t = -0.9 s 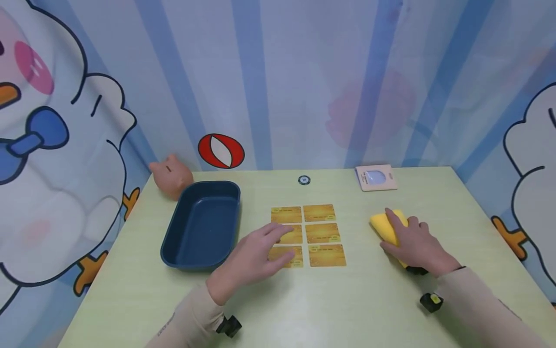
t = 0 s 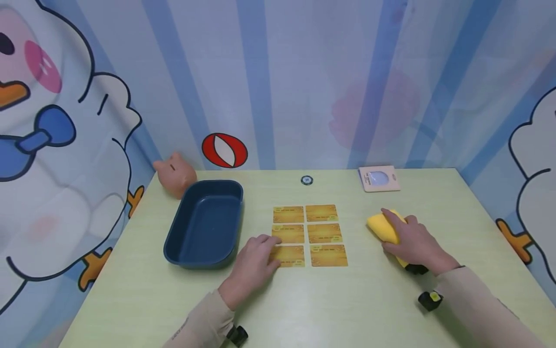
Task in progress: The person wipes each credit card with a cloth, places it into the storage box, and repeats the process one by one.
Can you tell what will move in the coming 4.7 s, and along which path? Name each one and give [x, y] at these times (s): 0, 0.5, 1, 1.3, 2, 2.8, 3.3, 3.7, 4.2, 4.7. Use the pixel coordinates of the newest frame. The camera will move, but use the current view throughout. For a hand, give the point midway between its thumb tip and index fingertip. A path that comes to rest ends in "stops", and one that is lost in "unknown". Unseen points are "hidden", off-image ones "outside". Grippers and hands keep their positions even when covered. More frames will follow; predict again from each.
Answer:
yellow cloth with black edge: [391, 234] [391, 233] [391, 234] [390, 234] [388, 234] [351, 217] [323, 217] [313, 211] [315, 207] [317, 207]
gold credit card: [288, 256] [288, 256] [287, 257] [287, 256] [285, 256] [315, 232] [309, 227] hidden hidden hidden
left hand: [279, 246] [280, 247] [282, 249] [280, 251] [280, 246] [307, 223] [309, 213] [300, 208] stops
right hand: [374, 224] [376, 223] [377, 222] [377, 223] [375, 221] [339, 207] [316, 209] [306, 208] stops

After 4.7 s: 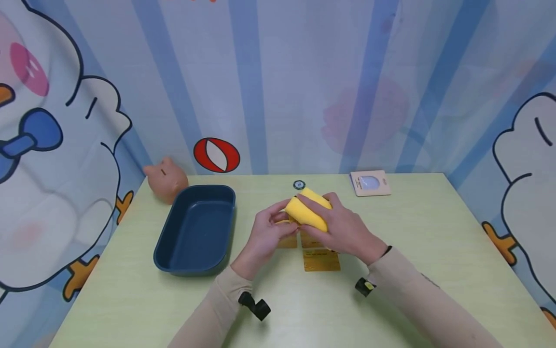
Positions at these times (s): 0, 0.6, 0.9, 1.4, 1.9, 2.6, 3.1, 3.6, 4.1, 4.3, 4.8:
yellow cloth with black edge: [309, 211] [318, 209] [324, 209] [331, 209] [336, 208] [338, 205] [336, 205] [336, 204] [330, 208] [323, 210] [313, 213]
gold credit card: hidden [297, 213] [298, 213] [301, 215] [299, 218] [300, 222] [297, 223] [301, 217] [302, 218] [303, 220] [301, 224]
left hand: [294, 208] [288, 206] [287, 206] [288, 209] [285, 210] [288, 217] [288, 218] [291, 218] [290, 214] [291, 214] [295, 213]
right hand: [298, 210] [306, 208] [312, 208] [319, 206] [325, 202] [326, 199] [325, 199] [324, 199] [318, 203] [313, 205] [303, 211]

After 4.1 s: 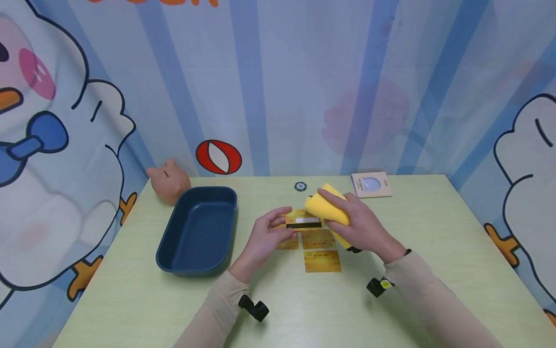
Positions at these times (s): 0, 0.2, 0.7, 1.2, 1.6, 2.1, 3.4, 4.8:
yellow cloth with black edge: [331, 209] [324, 211] [313, 214] [310, 215] [307, 214] [307, 214] [322, 211] [344, 212]
gold credit card: [303, 219] [304, 221] [302, 225] hidden hidden hidden [295, 213] [213, 204]
left hand: [291, 215] [292, 215] [296, 214] [298, 213] [297, 210] [295, 210] [282, 207] [208, 198]
right hand: [319, 204] [314, 207] [304, 212] [298, 213] [295, 213] [296, 213] [309, 208] [330, 205]

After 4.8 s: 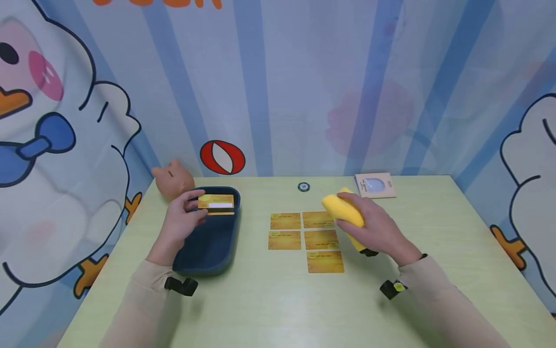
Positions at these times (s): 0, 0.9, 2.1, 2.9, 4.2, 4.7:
gold credit card: [216, 204] [221, 214] stops
left hand: [211, 197] [224, 207] [222, 206] [235, 190] [280, 229] [278, 232]

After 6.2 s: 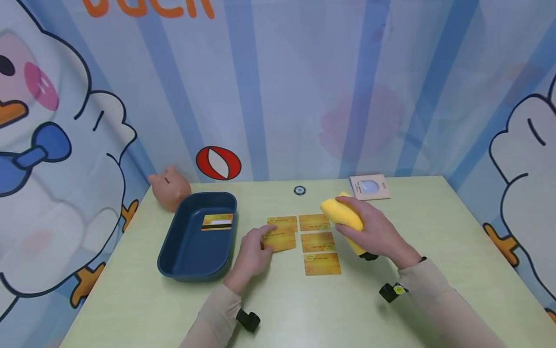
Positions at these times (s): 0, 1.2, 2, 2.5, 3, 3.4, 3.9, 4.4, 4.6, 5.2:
yellow cloth with black edge: [345, 217] [321, 219] [303, 221] [302, 221] [301, 220] [304, 216] [313, 214] [321, 213] [324, 213] [332, 210]
gold credit card: [280, 241] [295, 227] hidden hidden hidden hidden [290, 216] [292, 217] [293, 218] [292, 224]
left hand: [274, 232] [287, 221] [294, 216] [295, 215] [293, 213] [288, 211] [282, 209] [281, 210] [281, 211] [282, 219]
right hand: [332, 209] [310, 213] [295, 220] [294, 221] [291, 219] [295, 215] [304, 213] [311, 211] [313, 210] [321, 207]

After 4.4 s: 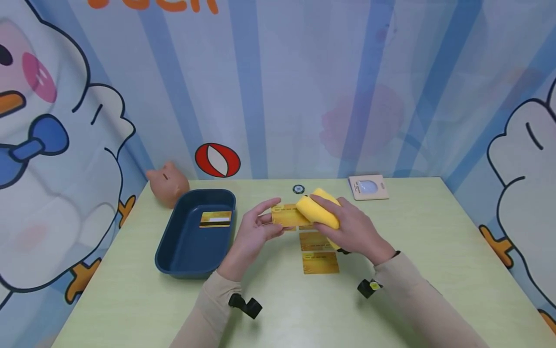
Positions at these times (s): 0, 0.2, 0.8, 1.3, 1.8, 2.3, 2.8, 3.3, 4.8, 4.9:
yellow cloth with black edge: [320, 212] [323, 212] [332, 209] [330, 209] [330, 209] [328, 209] [315, 211] [299, 218] [309, 210] [310, 210]
gold credit card: [291, 216] [292, 217] [291, 223] [290, 226] [294, 222] [294, 224] [296, 224] hidden [278, 213] [278, 213]
left hand: [280, 208] [280, 209] [281, 218] [284, 220] [288, 222] [286, 218] [287, 217] [292, 216] [272, 205] [271, 205]
right hand: [310, 210] [312, 209] [320, 206] [319, 205] [318, 205] [316, 205] [304, 209] [291, 218] [300, 210] [302, 209]

